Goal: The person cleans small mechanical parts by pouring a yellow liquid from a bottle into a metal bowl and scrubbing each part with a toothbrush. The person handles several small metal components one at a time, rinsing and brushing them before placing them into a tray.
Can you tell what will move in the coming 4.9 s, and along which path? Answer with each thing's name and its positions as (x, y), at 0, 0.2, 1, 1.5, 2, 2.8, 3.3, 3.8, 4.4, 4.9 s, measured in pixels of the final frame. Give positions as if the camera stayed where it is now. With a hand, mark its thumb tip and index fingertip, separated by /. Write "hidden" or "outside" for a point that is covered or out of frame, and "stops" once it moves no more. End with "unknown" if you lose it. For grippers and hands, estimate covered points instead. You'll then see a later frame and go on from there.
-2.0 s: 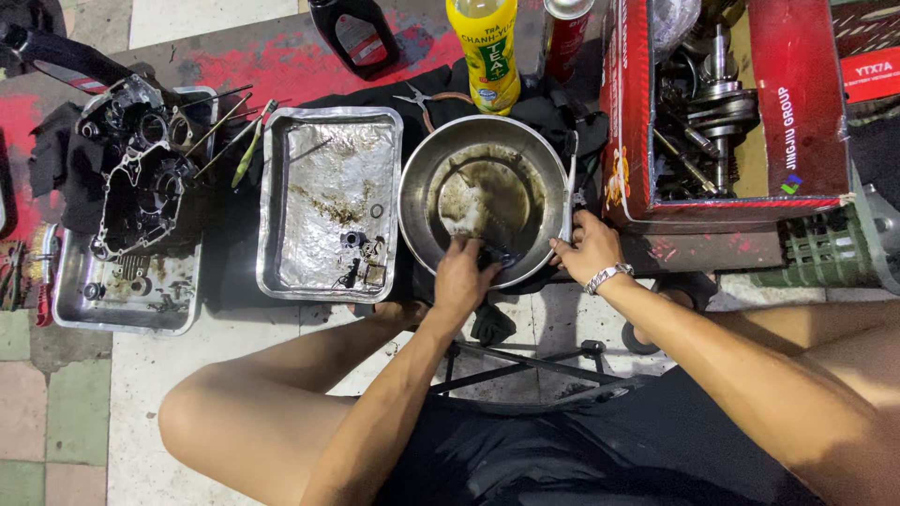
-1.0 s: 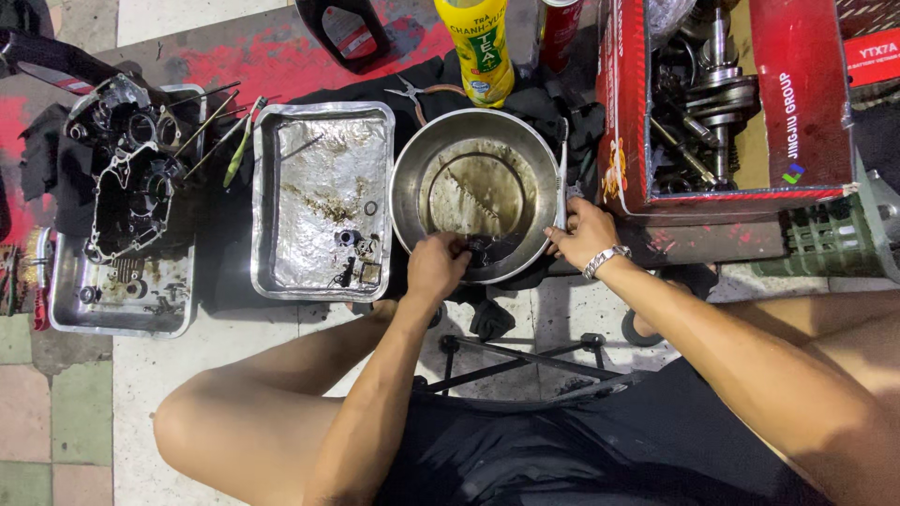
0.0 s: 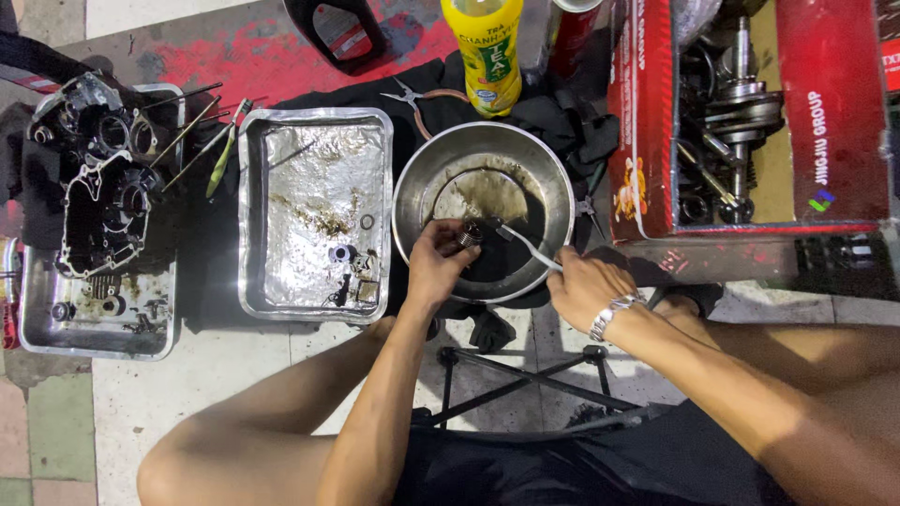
white toothbrush: (536, 253) (531, 247) (534, 236) (517, 250) (514, 234) (465, 206) stops
yellow-labelled tea bottle: (488, 48) (488, 48) (488, 48) (488, 48) (488, 48) (535, 120) (628, 277) stops
ribbed cylindrical metal part: (470, 235) (475, 231) (490, 224) (472, 218) (465, 212) (458, 202) (475, 204) (479, 203) (479, 206) (490, 205)
left hand: (477, 249)/(461, 225) (482, 251)/(472, 220) (495, 246)/(481, 211) (470, 227)/(470, 201) (477, 227)/(465, 198) (477, 213)/(460, 184) (491, 218)/(472, 187) (494, 218)/(478, 187) (494, 220)/(481, 184) (502, 226)/(479, 186)
right hand: (558, 275)/(568, 268) (553, 267)/(561, 263) (548, 268)/(562, 260) (544, 286)/(548, 268) (543, 245)/(554, 216) (520, 179)/(554, 86) (599, 297)/(630, 233) (587, 293)/(627, 246) (588, 296)/(625, 244) (594, 297)/(624, 250)

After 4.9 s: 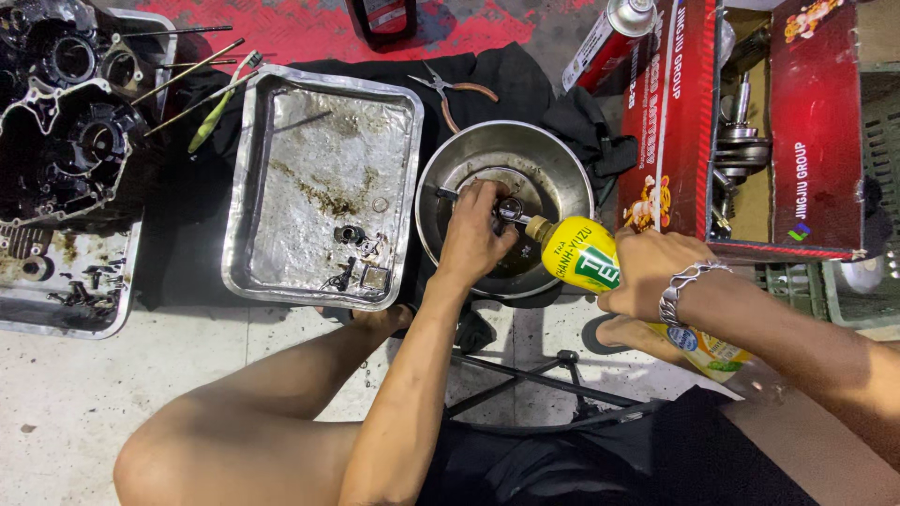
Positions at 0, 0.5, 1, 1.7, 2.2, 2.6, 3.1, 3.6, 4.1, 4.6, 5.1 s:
yellow-labelled tea bottle: (640, 285) (640, 274) (645, 283) (647, 288) (647, 287) (614, 212) (555, 29) (544, 55) (529, 46) stops
ribbed cylindrical metal part: (506, 209) (510, 214) (507, 211) (501, 211) (506, 207) (493, 215) (484, 219) (486, 209) (483, 213) (498, 177) (504, 165)
left hand: (513, 231)/(500, 189) (515, 238)/(509, 191) (514, 234)/(507, 190) (513, 228)/(512, 185) (504, 215)/(509, 193) (498, 234)/(498, 198) (490, 237)/(494, 201) (500, 223)/(494, 185) (500, 229)/(495, 191) (515, 194)/(516, 163) (500, 209)/(498, 171)
right hand: (608, 304)/(631, 265) (605, 293)/(631, 252) (613, 302)/(634, 264) (613, 307)/(639, 268) (611, 305)/(639, 263) (580, 233)/(615, 192) (518, 47)/(559, 10) (517, 80)/(569, 37) (579, 304)/(576, 273) (564, 328)/(552, 292) (569, 338)/(552, 306)

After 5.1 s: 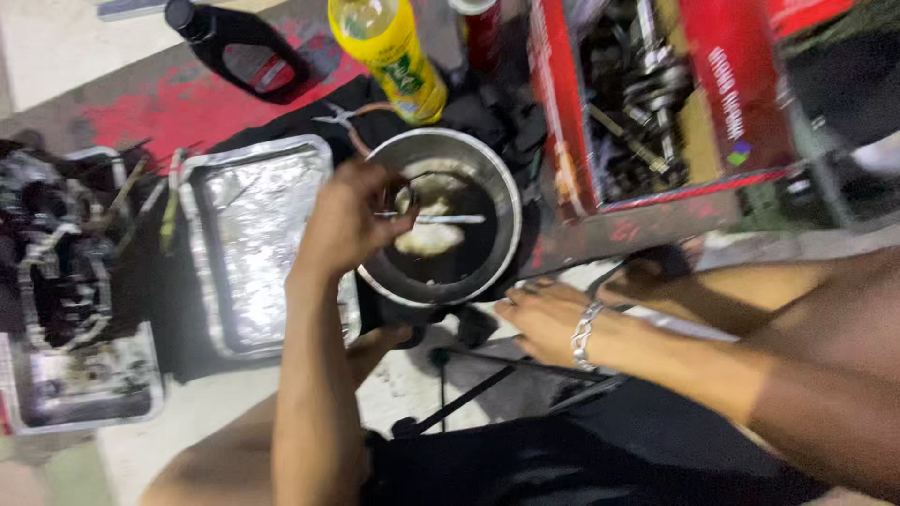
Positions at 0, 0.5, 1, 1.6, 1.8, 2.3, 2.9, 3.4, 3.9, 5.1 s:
white toothbrush: (433, 218) (433, 218) (433, 218) (433, 218) (433, 218) (401, 222) (426, 228) (480, 240) (469, 252) (437, 258)
ribbed cylindrical metal part: (398, 197) (477, 167) hidden hidden hidden hidden hidden hidden hidden hidden
small toothed metal gear: (302, 291) (302, 291) (302, 291) (302, 291) (302, 291) (278, 288) (306, 269) (391, 275) (408, 269) (384, 245)
left hand: (406, 241)/(398, 202) (489, 190)/(483, 140) (599, 110)/(598, 111) (378, 177)/(371, 166) (241, 261)/(234, 254) (284, 299)/(284, 270) (313, 277)/(308, 250) (403, 285)/(398, 259) (416, 278)/(404, 253) (404, 252)/(390, 236)
right hand: (522, 342)/(503, 311) (526, 362)/(502, 336) (508, 359)/(495, 344) (475, 325)/(466, 299) (456, 298)/(447, 267) (447, 236)/(435, 214) (459, 248)/(462, 230) (492, 270)/(506, 256) (491, 277)/(499, 262) (453, 284)/(469, 285)

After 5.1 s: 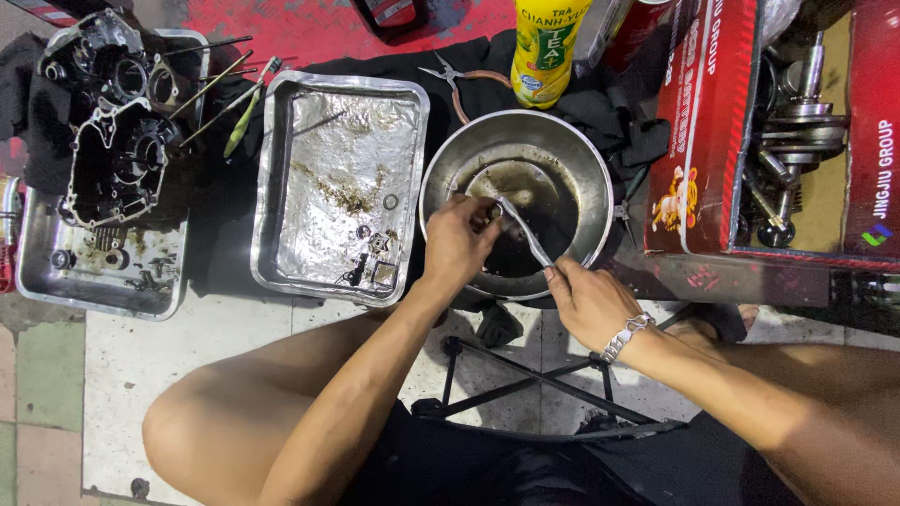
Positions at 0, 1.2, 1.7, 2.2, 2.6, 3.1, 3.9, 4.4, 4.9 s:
small toothed metal gear: (489, 212) (489, 209) (479, 217) (495, 217) (502, 225) (506, 228) (497, 222) (503, 224) (494, 211)
left hand: (503, 225)/(492, 205) (492, 222)/(481, 204) (488, 223)/(474, 199) (502, 224)/(496, 214) (514, 234)/(499, 225) (516, 235)/(499, 231) (506, 232)/(488, 227) (509, 234)/(493, 226) (487, 209)/(494, 205)
right hand: (549, 271)/(560, 276) (555, 273)/(568, 265) (559, 273)/(570, 273) (547, 274)/(558, 271) (547, 283)/(557, 286) (540, 276)/(549, 285) (535, 280)/(542, 292) (537, 281)/(540, 301) (542, 284)/(550, 286)

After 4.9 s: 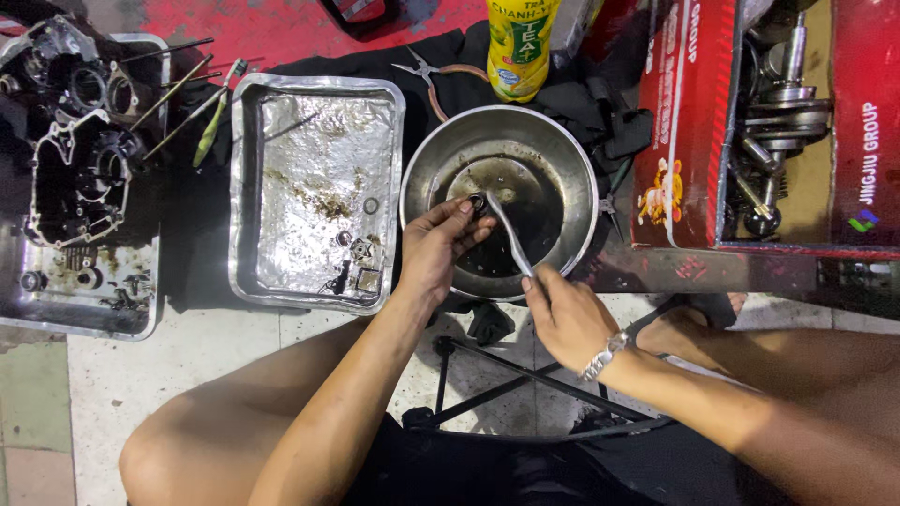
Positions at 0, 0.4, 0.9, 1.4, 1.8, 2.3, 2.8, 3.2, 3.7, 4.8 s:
white toothbrush: (513, 242) (515, 241) (509, 248) (494, 268) (511, 247) (513, 237) (510, 237) (519, 228) (513, 233) (534, 261)
small toothed metal gear: (477, 205) (489, 210) (481, 212) (483, 213) (469, 201) (485, 209) (469, 195) (479, 204) (468, 216) (479, 243)
left hand: (468, 205)/(476, 200) (474, 215)/(476, 208) (479, 220)/(469, 215) (480, 218)/(480, 205) (464, 209)/(468, 198) (479, 218)/(479, 205) (476, 213)/(468, 188) (477, 223)/(473, 195) (462, 229)/(465, 198) (468, 257)/(482, 218)
right hand: (528, 280)/(537, 281) (524, 283)/(531, 286) (516, 290)/(525, 293) (506, 304)/(516, 304) (523, 288)/(533, 284) (521, 276)/(528, 271) (528, 280)/(539, 265) (537, 267)/(549, 255) (538, 270)/(550, 256) (560, 282)/(570, 272)

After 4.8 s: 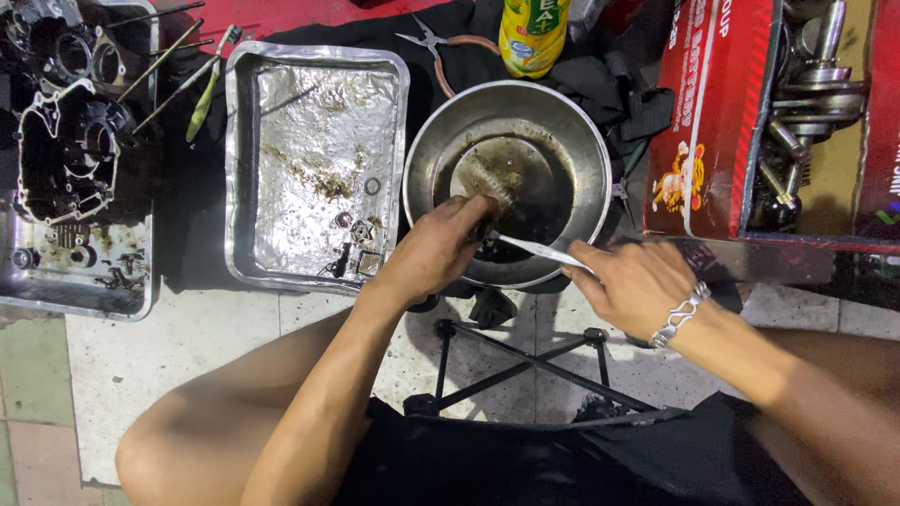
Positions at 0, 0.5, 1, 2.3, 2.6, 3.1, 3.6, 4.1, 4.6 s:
white toothbrush: (541, 250) (541, 242) (535, 245) (519, 230) (523, 215) (565, 225) (557, 225) (561, 228) (577, 231)
yellow-labelled tea bottle: (534, 20) (534, 20) (534, 20) (534, 20) (534, 20) (534, 20) (534, 20) (534, 20) outside
small toothed metal gear: (485, 231) (481, 229) (477, 229) (476, 197) (480, 198) (480, 196) (488, 193) (487, 195) (478, 194)
left hand: (473, 245)/(488, 205) (475, 247)/(491, 212) (472, 248)/(494, 207) (482, 208)/(464, 189) (485, 213)/(465, 195) (485, 218)/(469, 180) (466, 196)/(486, 196) (477, 206)/(478, 200) (490, 203)/(481, 183)
right hand: (568, 272)/(579, 262) (571, 260)/(578, 248) (573, 261)/(584, 256) (538, 272)/(546, 262) (539, 261)/(547, 254) (583, 252)/(605, 246) (581, 259)/(601, 254) (580, 252)/(606, 237) outside

